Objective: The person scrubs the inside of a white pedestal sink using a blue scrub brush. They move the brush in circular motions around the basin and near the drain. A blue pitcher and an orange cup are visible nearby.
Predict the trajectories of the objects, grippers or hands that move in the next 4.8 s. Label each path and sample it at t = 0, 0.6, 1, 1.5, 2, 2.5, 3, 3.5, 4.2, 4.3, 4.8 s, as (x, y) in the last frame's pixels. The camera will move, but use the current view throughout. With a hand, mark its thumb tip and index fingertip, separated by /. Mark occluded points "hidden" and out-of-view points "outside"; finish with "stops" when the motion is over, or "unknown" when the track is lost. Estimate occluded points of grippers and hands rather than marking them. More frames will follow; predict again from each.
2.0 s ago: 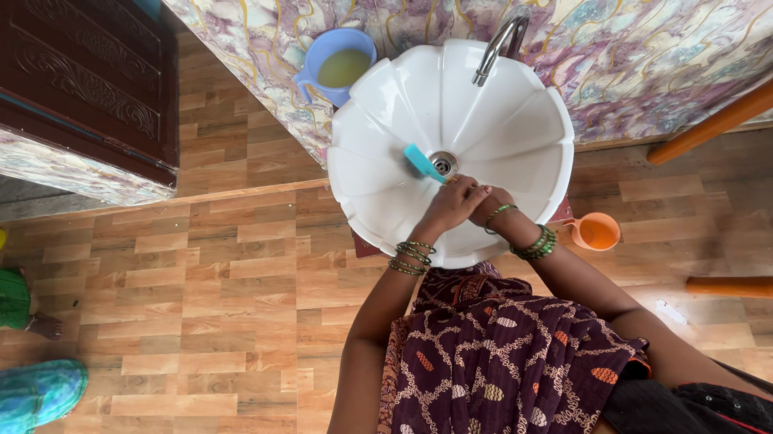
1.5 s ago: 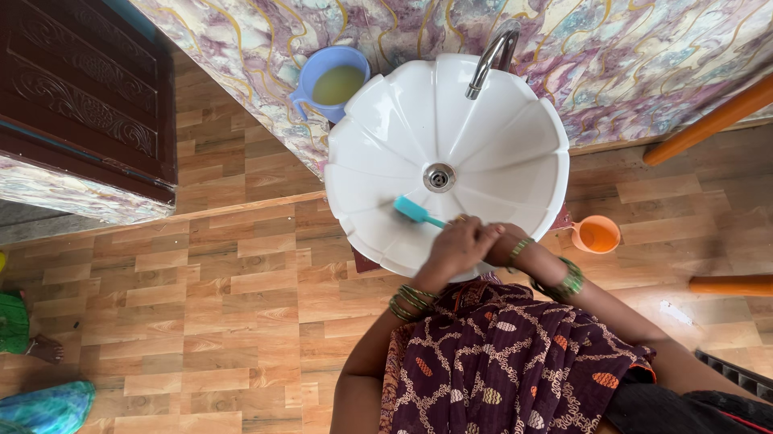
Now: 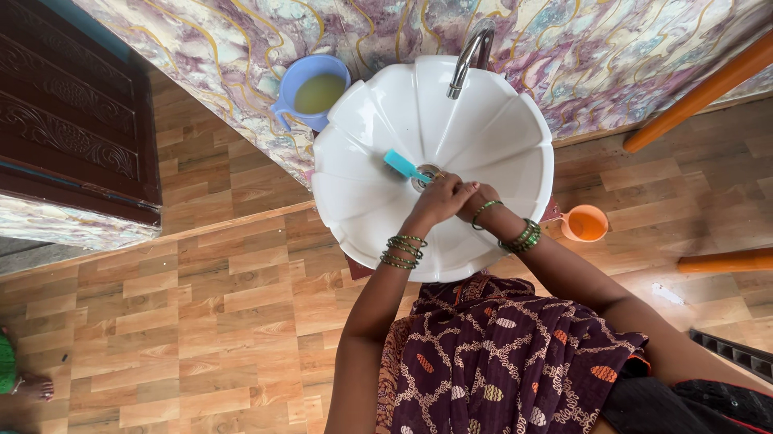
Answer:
turquoise blue scrub brush: (409, 170) (393, 223) (417, 178) (394, 222) (425, 194) (389, 219) (426, 188) (391, 228) (395, 210) (393, 213) (391, 174)
left hand: (475, 184)/(458, 190) (472, 231)/(451, 242) (474, 190)/(461, 200) (478, 225)/(454, 236) (491, 208)/(473, 221) (468, 217)/(447, 231) (487, 202)/(472, 209) (478, 234)/(453, 246) (463, 218)/(448, 228) (463, 223)/(448, 231) (463, 190)/(448, 192)
right hand: (452, 200)/(452, 193) (456, 253)/(464, 253) (458, 209)/(463, 207) (460, 248)/(470, 251) (474, 229)/(477, 223) (454, 245)/(464, 248) (470, 219)/(475, 218) (463, 258)/(473, 261) (450, 239)/(454, 238) (450, 242)/(453, 237) (433, 210)/(430, 190)

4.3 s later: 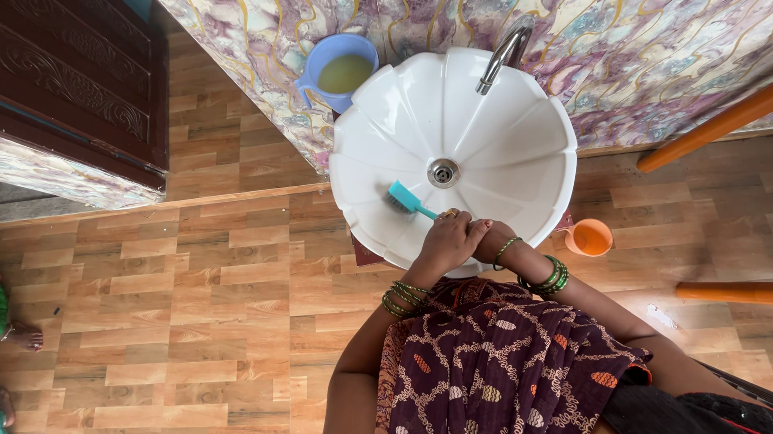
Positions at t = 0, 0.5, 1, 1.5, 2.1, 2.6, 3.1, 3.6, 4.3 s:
turquoise blue scrub brush: (413, 204) (415, 164) (395, 183) (406, 168) (406, 168) (406, 167) (433, 141) (400, 171) (425, 144)
left hand: (486, 221)/(467, 228) (487, 189)/(470, 189) (482, 193)/(460, 201) (483, 185)/(463, 184) (483, 185)/(463, 188) (483, 184)/(461, 185) (493, 176)/(478, 171) (484, 181)/(460, 184) (491, 175)/(472, 175)
right hand: (466, 239)/(469, 235) (453, 205)/(451, 185) (450, 220)/(444, 210) (450, 211)/(451, 202) (452, 211)/(447, 198) (452, 207)/(453, 199) (455, 192)/(459, 176) (452, 211)/(451, 201) (454, 197)/(464, 193)

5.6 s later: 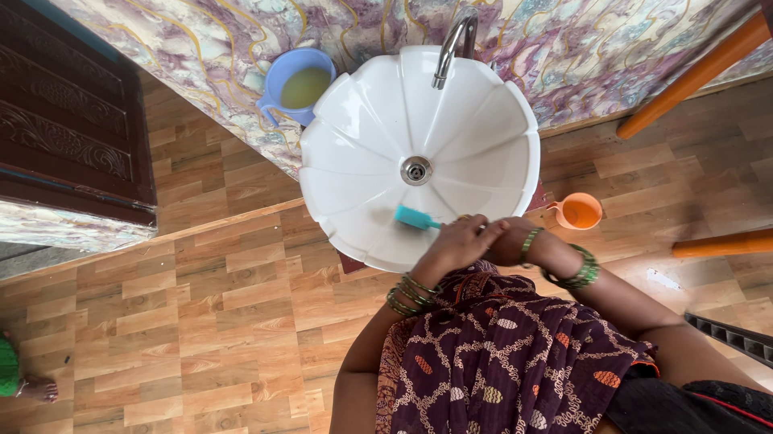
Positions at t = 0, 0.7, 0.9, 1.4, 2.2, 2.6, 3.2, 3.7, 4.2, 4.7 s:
turquoise blue scrub brush: (424, 221) (421, 207) (426, 224) (401, 207) (430, 227) (386, 191) (425, 221) (379, 214) (434, 202) (404, 225)
left hand: (503, 224)/(486, 230) (488, 213)/(476, 215) (503, 229)/(482, 228) (469, 206)/(454, 209) (513, 237)/(486, 240) (453, 194)/(442, 197) (501, 235)/(477, 235) (455, 217)/(436, 223) (499, 213)/(487, 212) (479, 231)/(462, 235)
right hand: (486, 246)/(496, 250) (470, 229)/(470, 217) (483, 249)/(477, 233) (454, 225)/(451, 212) (494, 248)/(483, 236) (439, 206)/(432, 195) (490, 242)/(480, 231) (438, 231)/(429, 218) (485, 221)/(482, 210) (469, 239)/(455, 229)

